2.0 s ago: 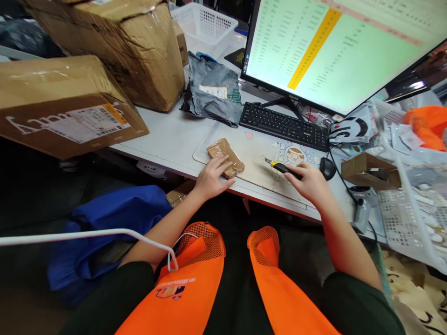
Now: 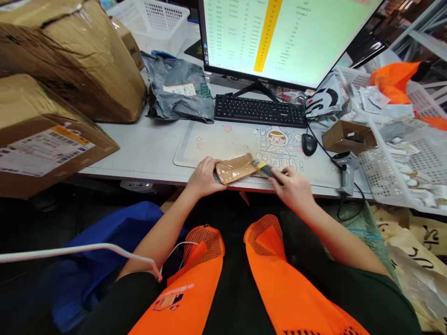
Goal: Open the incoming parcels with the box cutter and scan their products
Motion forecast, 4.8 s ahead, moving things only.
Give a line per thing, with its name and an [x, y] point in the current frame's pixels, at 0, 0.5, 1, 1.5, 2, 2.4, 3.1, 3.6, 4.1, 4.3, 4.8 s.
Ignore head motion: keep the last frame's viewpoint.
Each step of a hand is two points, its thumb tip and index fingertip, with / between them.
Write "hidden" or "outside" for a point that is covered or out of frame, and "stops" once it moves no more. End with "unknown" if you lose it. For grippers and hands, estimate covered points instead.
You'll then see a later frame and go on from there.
small flat cardboard parcel: [235, 168] [240, 170] [243, 174] [240, 172] [237, 168] [233, 172] [238, 173] [236, 158] stops
black and yellow box cutter: [269, 171] [295, 165] stops
left hand: [225, 182]/[221, 163] [235, 168]/[239, 162] [247, 171]/[252, 153] [237, 165]/[249, 151] [234, 151]/[242, 148] [236, 160]/[236, 150] [239, 163]/[237, 159] [249, 160]/[249, 156] [242, 167]/[240, 158] [231, 163]/[229, 167] [233, 168]/[220, 168]
right hand: [277, 175]/[277, 167] [260, 167]/[263, 158] [247, 172]/[251, 162] [246, 169]/[249, 160] [247, 170]/[249, 160] [245, 177]/[235, 166] [247, 179]/[252, 183] [248, 171]/[246, 173] [247, 170]/[242, 166] [247, 170]/[242, 168] [249, 171]/[244, 172]

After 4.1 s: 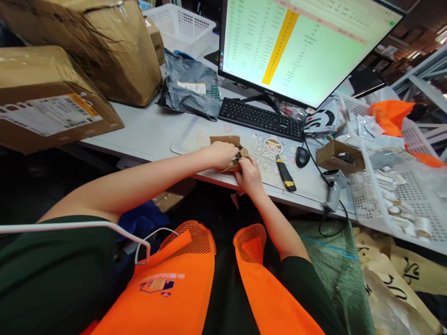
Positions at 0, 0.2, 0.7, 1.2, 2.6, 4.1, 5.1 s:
slim product in clear wrapper: hidden [230, 160] [227, 160] [207, 134] [242, 174] [248, 171] [240, 182]
gray barcode scanner: [335, 188] [335, 188] [335, 188] [335, 188] [335, 188] [291, 200] [331, 184]
left hand: [233, 165]/[233, 157] [223, 158]/[221, 163] [225, 165]/[213, 162] [206, 131]/[200, 131] [236, 161]/[233, 166] [245, 180]/[247, 162] [234, 186]/[240, 177]
right hand: [238, 169]/[234, 164] [238, 169]/[234, 167] [239, 170]/[235, 170] [233, 170]/[233, 155] [260, 188]/[259, 181] [280, 211]/[282, 198] [304, 179]/[305, 174]

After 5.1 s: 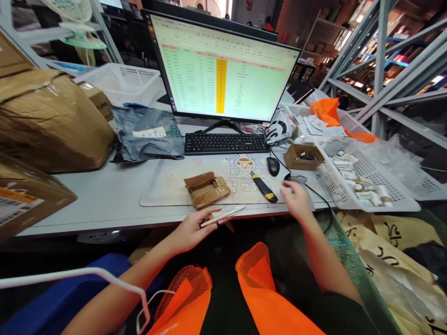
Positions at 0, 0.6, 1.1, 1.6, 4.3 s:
slim product in clear wrapper: [223, 216] [295, 177] [319, 156] [311, 147] hidden
left hand: [217, 223]/[221, 209] [165, 200]/[163, 193] [165, 200]/[165, 197] [165, 200]/[166, 199] [199, 207]/[203, 203]
right hand: [280, 190]/[280, 184] [305, 185]/[307, 183] [331, 159]/[332, 158] [320, 142]/[322, 140] [302, 238]/[299, 233]

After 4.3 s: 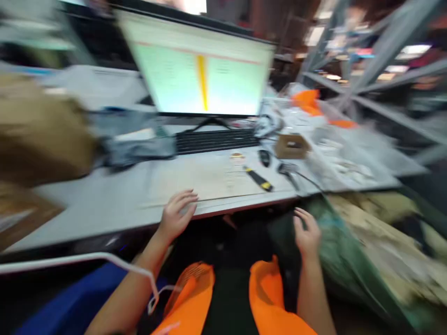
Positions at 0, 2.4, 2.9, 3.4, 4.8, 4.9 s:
gray barcode scanner: [291, 175] [291, 175] [297, 175] [262, 187] [294, 176] [294, 176]
cardboard box with white lettering and orange-white label: [22, 216] hidden [150, 176] [179, 177] [136, 179] [138, 178]
right hand: [295, 218]/[293, 214] [250, 150]/[255, 142] [286, 181]/[294, 178] [257, 201]/[254, 191] [245, 171]/[252, 166] [254, 182]/[260, 175]

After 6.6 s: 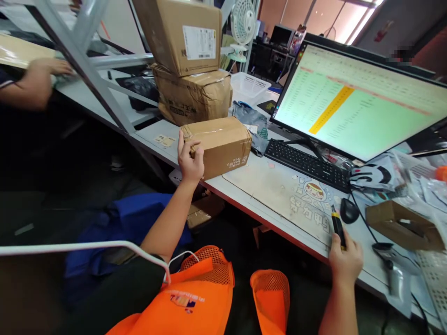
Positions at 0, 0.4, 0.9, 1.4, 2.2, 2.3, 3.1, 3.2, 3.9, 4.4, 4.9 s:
black and yellow box cutter: [338, 227] [337, 228] [243, 174] [224, 150] [239, 145] [230, 139] [241, 148] [252, 153] [250, 166] [249, 176] [249, 176]
cardboard box with white lettering and orange-white label: [216, 147] [202, 140] [198, 138] [195, 135] [195, 135] [194, 136] [195, 139] [195, 138] [194, 135] [185, 137] [198, 132]
left hand: [198, 147]/[199, 144] [164, 104]/[167, 111] [209, 148]/[207, 139] [207, 146]/[208, 138] [208, 147]/[209, 140] [209, 150]/[209, 141] [226, 150]/[225, 147] [224, 150]/[223, 147] [221, 144]/[218, 133] [194, 143]/[203, 140] [201, 140]/[194, 136]
right hand: [334, 233]/[343, 227] [335, 234]/[344, 227] [251, 190]/[249, 176] [235, 169]/[233, 157] [253, 164]/[250, 155] [245, 157]/[242, 151] [254, 153]/[263, 157] [269, 159]/[275, 162] [228, 145]/[225, 131] [205, 139]/[212, 145] [232, 127]/[226, 130]

